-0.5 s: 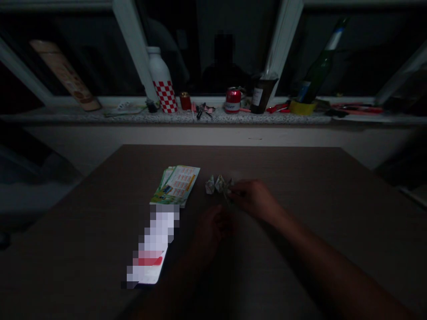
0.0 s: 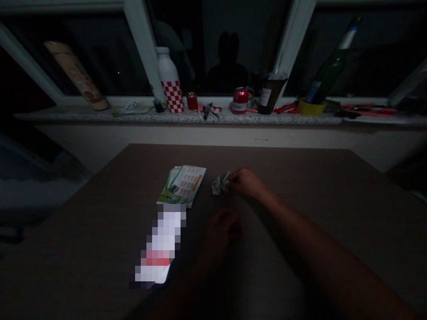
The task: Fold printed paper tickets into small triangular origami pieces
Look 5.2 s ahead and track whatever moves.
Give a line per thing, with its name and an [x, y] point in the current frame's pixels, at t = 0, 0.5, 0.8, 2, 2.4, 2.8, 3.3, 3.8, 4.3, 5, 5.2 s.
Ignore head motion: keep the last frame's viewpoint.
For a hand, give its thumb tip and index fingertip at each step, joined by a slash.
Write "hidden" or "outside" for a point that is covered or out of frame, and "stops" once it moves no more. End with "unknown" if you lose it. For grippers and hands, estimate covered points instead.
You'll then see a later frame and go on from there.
green and white printed paper ticket: [186, 185] [186, 185] [186, 185] [186, 185] [191, 174] [191, 175] [193, 176] [263, 235] [266, 226] [264, 230] [265, 230]
left hand: [238, 214]/[236, 216] [237, 214]/[235, 214] [235, 208]/[229, 194] [221, 204]/[219, 196] [199, 186]/[195, 180] [196, 184]/[192, 178] [192, 174]/[188, 177] [268, 228]/[262, 227] [256, 219]/[252, 218] [254, 224]/[252, 221] [254, 224]/[248, 221]
right hand: [228, 185]/[228, 181] [228, 188]/[228, 189] [230, 189]/[228, 190] [230, 190]/[229, 184] [242, 188]/[240, 191] [252, 199]/[247, 199] [254, 215]/[247, 212] [259, 235]/[261, 204] [266, 221]/[262, 208] [266, 225]/[264, 208] [266, 224]/[264, 208]

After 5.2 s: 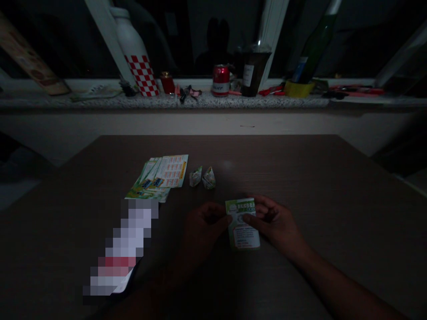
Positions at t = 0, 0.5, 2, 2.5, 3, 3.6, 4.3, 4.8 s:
green and white printed paper ticket: [243, 224] [244, 224] [244, 224] [245, 224] [245, 224] [241, 224] [229, 222] [230, 223]
left hand: [232, 218]/[226, 215] [232, 217]/[215, 223] [231, 217]/[218, 223] [231, 217]/[218, 224] [231, 217]/[219, 224] [226, 214]/[213, 219] [217, 213]/[213, 215] [216, 213]/[212, 214]
right hand: [245, 217]/[245, 198] [245, 216]/[245, 200] [244, 217]/[245, 199] [245, 217]/[244, 200] [244, 217]/[244, 199] [244, 217]/[244, 198] [240, 218]/[236, 205] [244, 229]/[238, 209]

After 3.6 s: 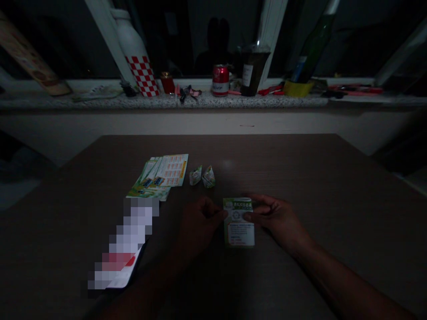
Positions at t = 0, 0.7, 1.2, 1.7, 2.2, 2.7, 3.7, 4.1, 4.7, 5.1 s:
green and white printed paper ticket: [239, 222] [228, 220] [229, 220] [229, 220] [243, 213] [240, 225] [239, 224] [239, 225] [237, 224] [236, 226]
left hand: [225, 212]/[212, 217] [216, 211]/[212, 214] [216, 211]/[212, 213] [215, 211]/[211, 213] [231, 224]/[238, 222] [226, 233]/[230, 238] [226, 234]/[231, 237] [225, 235]/[232, 236] [224, 237]/[230, 240] [227, 224]/[231, 206]
right hand: [243, 216]/[243, 197] [239, 217]/[235, 204] [243, 227]/[237, 207] [248, 240]/[240, 199] [254, 202]/[252, 198] [245, 224]/[245, 225] [250, 223]/[246, 214] [257, 238]/[245, 206] [251, 243]/[242, 202] [246, 227]/[236, 201]

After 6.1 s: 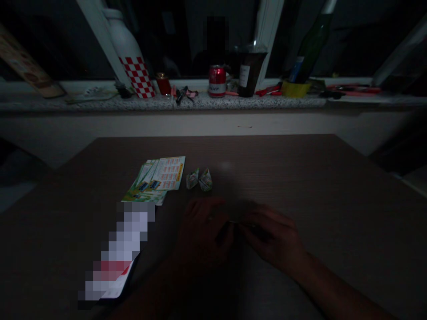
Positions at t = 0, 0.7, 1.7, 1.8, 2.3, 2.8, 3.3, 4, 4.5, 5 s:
green and white printed paper ticket: [234, 223] [237, 225] [232, 223] [231, 222] [239, 223] [240, 224] [238, 218] [235, 256] [234, 247] [238, 239]
left hand: [229, 222]/[230, 221] [231, 224]/[233, 224] [216, 214]/[217, 215] [211, 212]/[212, 212] [230, 225]/[231, 229] [229, 232]/[228, 241] [222, 227]/[222, 232] [228, 225]/[225, 229] [230, 224]/[233, 229] [234, 230]/[233, 230]
right hand: [243, 228]/[241, 225] [241, 230]/[240, 231] [249, 232]/[245, 235] [251, 230]/[247, 232] [252, 228]/[249, 230] [253, 224]/[253, 229] [257, 217]/[259, 216] [248, 256]/[236, 228] [242, 246]/[247, 247] [245, 239]/[245, 224]

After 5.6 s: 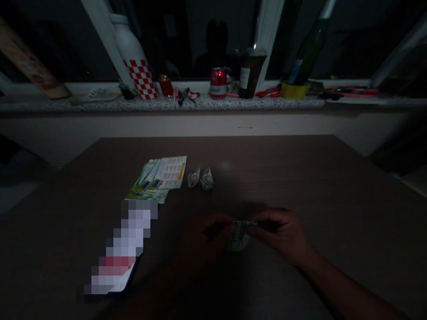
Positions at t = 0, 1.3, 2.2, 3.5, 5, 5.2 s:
green and white printed paper ticket: [240, 235] [240, 235] [235, 231] [233, 226] [231, 215] [230, 215]
left hand: [233, 227]/[234, 226] [234, 228]/[235, 230] [226, 223]/[232, 222] [222, 215]/[224, 216] [217, 209]/[216, 209] [216, 208]/[215, 209]

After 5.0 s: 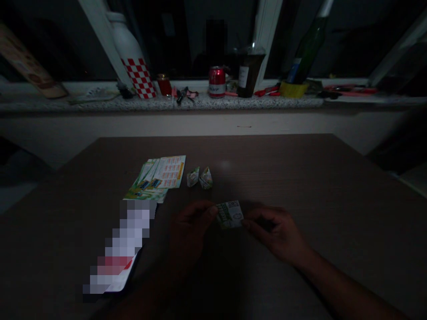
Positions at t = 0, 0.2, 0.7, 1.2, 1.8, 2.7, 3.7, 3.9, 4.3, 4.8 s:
green and white printed paper ticket: [230, 214] [229, 214] [238, 223] [237, 223] [237, 225] [238, 225] [243, 234] [243, 234] [246, 236] [244, 227]
left hand: [215, 208]/[215, 208] [215, 207]/[214, 208] [224, 219]/[228, 220] [229, 226]/[230, 215] [236, 234]/[233, 238] [235, 231]/[237, 232] [239, 244]/[238, 250] [240, 248]/[237, 256] [238, 249]/[246, 253] [224, 238]/[231, 239]
right hand: [243, 221]/[242, 226] [243, 225]/[243, 228] [250, 221]/[247, 217] [251, 229]/[249, 228] [244, 242]/[240, 240] [247, 234]/[244, 236] [248, 244]/[248, 249] [248, 246]/[249, 251] [254, 240]/[257, 247] [262, 222]/[265, 228]

